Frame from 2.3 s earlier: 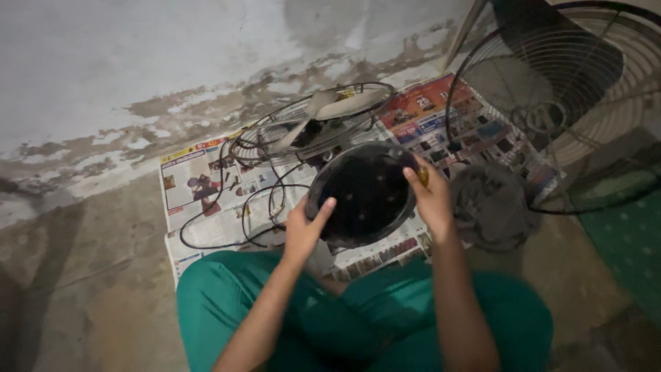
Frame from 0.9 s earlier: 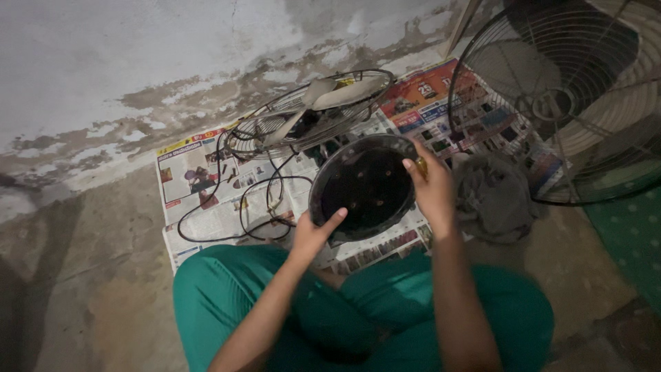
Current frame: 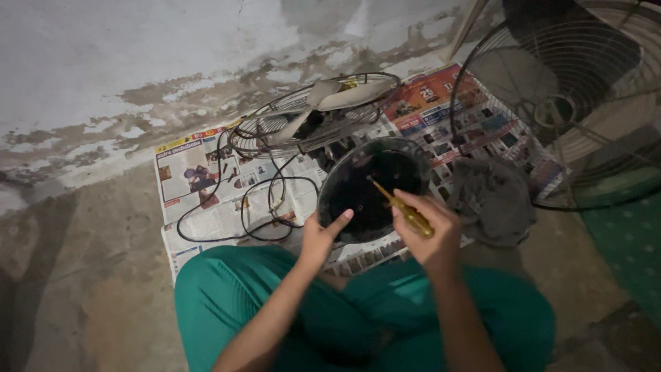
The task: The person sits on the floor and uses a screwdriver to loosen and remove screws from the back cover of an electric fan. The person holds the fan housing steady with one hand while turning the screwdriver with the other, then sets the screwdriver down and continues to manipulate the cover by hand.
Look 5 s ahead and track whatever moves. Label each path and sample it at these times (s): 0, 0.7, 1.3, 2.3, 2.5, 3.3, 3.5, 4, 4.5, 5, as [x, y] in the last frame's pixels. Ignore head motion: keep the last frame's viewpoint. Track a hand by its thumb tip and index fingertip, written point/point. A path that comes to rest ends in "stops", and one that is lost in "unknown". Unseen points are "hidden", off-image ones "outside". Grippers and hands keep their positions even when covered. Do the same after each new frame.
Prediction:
yellow-handled screwdriver: [403, 209] [401, 209] [399, 209] [389, 205] [395, 198] [391, 194] [388, 191] [384, 188] [385, 185] [391, 185]
right hand: [397, 210]/[400, 190] [394, 208]/[396, 194] [392, 208]/[395, 193] [386, 216]/[387, 197] [390, 205]/[389, 183] [419, 214]/[398, 183] [420, 215]/[396, 182] [410, 210]/[395, 183] [392, 201]/[398, 195] [386, 187]/[397, 193]

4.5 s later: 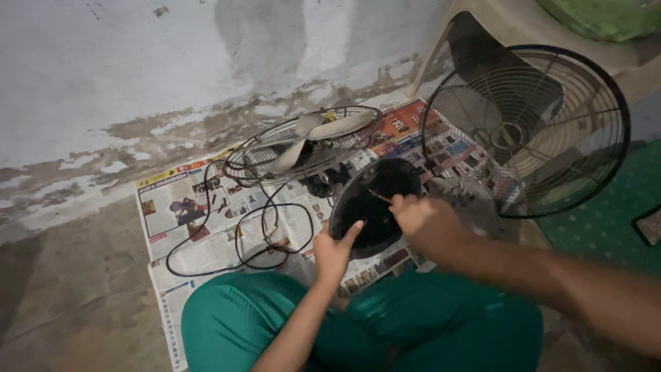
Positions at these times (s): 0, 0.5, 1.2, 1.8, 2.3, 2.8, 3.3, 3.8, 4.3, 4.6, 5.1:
right hand: [397, 214]/[402, 208] [389, 203]/[397, 208] [404, 207]/[406, 201] [395, 210]/[402, 216] [413, 216]/[402, 188] [406, 213]/[394, 198] [390, 199]/[398, 192] [378, 199]/[383, 192] stops

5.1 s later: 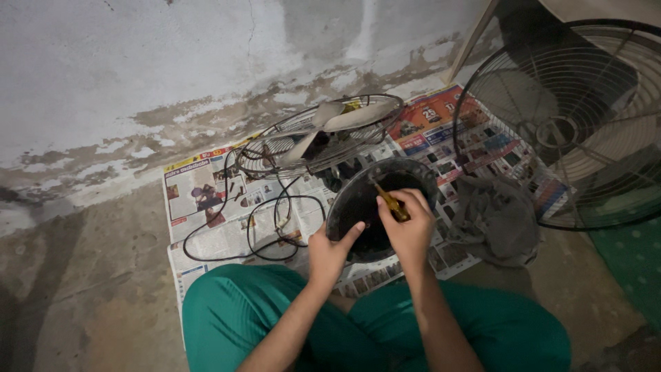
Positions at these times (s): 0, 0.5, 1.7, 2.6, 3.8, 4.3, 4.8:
round black fan base cover: [381, 210] [380, 210] [402, 205] [379, 209] stops
yellow-handled screwdriver: [391, 203] [395, 203] [252, 241] [271, 231] stops
left hand: [359, 225]/[348, 218] [360, 224]/[347, 217] [378, 218]/[371, 211] [362, 218]/[347, 209] stops
right hand: [382, 200]/[391, 193] [383, 200]/[388, 194] [247, 230]/[247, 225] [416, 192]/[419, 183] [381, 200]/[388, 194] stops

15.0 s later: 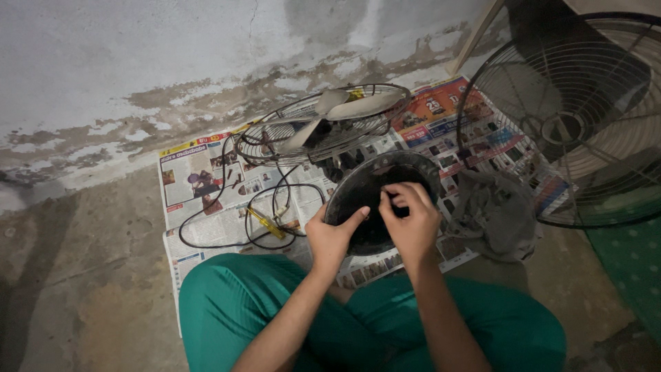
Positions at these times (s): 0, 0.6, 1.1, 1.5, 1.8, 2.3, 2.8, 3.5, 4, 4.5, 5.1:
right hand: [384, 196]/[388, 187] [383, 194]/[390, 187] [382, 195]/[390, 185] [383, 196]/[387, 186] [382, 196]/[390, 185] [381, 190]/[389, 186] [377, 184]/[387, 183] [379, 186]/[386, 182] [379, 191]/[388, 182] stops

